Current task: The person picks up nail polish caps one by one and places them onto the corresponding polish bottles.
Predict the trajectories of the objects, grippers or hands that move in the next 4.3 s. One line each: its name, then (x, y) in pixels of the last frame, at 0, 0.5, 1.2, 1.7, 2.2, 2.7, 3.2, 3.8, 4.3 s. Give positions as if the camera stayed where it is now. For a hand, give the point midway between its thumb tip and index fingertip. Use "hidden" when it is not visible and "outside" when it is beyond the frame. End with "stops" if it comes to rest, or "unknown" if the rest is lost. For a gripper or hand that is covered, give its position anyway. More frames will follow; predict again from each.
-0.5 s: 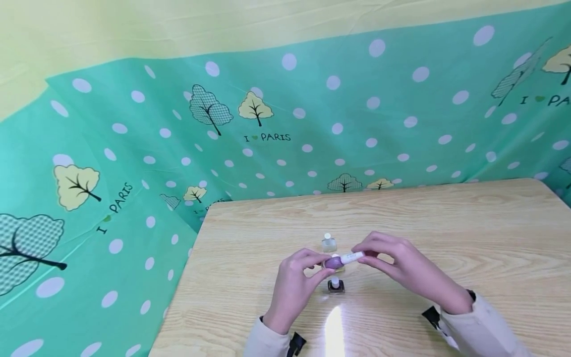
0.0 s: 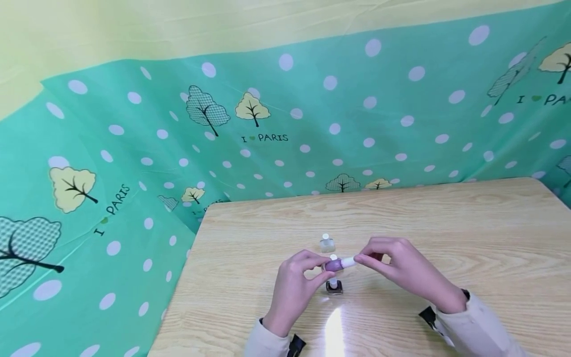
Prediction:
purple nail polish bottle with white cap: (339, 264) (338, 262) (338, 265) (338, 264) (337, 263) (331, 261) (321, 261) (313, 264) (312, 264)
left hand: (332, 269) (330, 269) (332, 270) (333, 269) (333, 269) (327, 270) (318, 268) (310, 273) (307, 274)
right hand: (357, 265) (350, 262) (351, 267) (349, 265) (347, 265) (345, 263) (348, 262) (353, 264) (360, 266)

